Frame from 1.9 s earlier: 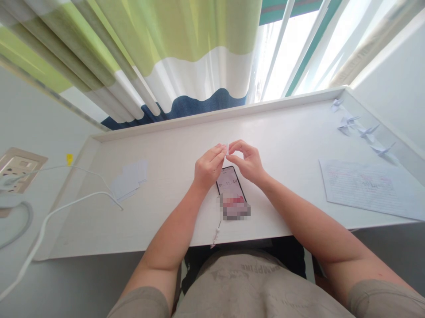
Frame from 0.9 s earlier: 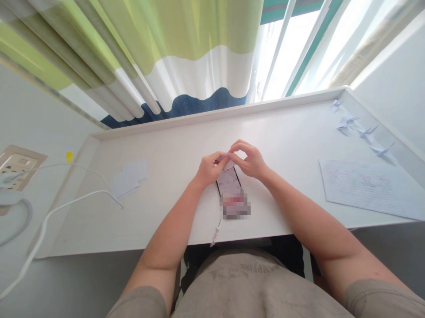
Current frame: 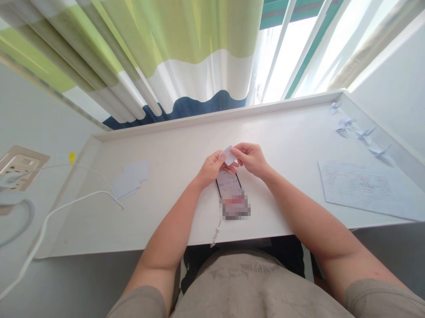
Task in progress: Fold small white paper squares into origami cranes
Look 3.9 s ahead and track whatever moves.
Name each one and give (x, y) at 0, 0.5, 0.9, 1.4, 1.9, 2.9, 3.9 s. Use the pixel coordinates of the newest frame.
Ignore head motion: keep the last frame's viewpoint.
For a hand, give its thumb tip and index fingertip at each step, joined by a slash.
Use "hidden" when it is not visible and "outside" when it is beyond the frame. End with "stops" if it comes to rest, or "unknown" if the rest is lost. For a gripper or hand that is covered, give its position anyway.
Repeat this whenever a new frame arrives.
small folded white paper square: (228, 155) (228, 153) (229, 145) (229, 156) (230, 154) (231, 155) (234, 157)
left hand: (229, 152)/(231, 159) (228, 152)/(229, 158) (227, 156)/(227, 139) (229, 151)/(225, 156) (236, 155)/(231, 160) (236, 155)/(228, 164) (239, 160)/(233, 165)

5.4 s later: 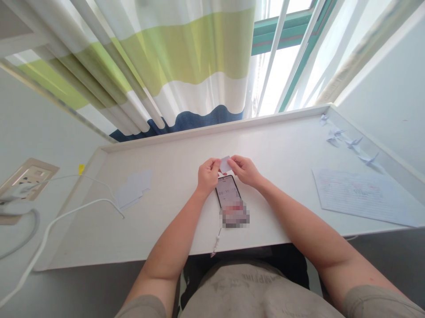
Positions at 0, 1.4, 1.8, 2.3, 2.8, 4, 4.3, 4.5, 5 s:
left hand: (222, 157)/(222, 165) (221, 158)/(219, 160) (221, 160)/(218, 160) (228, 162)/(224, 156) (221, 165)/(223, 163) (220, 164)/(218, 168) (219, 164)/(221, 164) (220, 164)/(225, 164) (219, 165)/(226, 166)
right hand: (227, 160)/(230, 168) (225, 167)/(221, 162) (226, 167)/(221, 164) (225, 165)/(225, 167) (225, 165)/(225, 166) (227, 163)/(229, 166) (231, 163)/(228, 160) (239, 157)/(233, 156) (230, 164)/(227, 165)

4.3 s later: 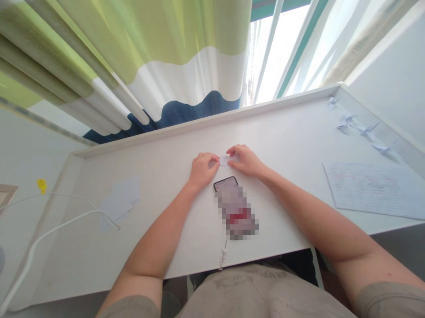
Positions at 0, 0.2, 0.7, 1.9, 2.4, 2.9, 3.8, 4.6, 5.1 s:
right hand: (231, 162)/(227, 158) (239, 154)/(233, 154) (230, 163)/(226, 164) stops

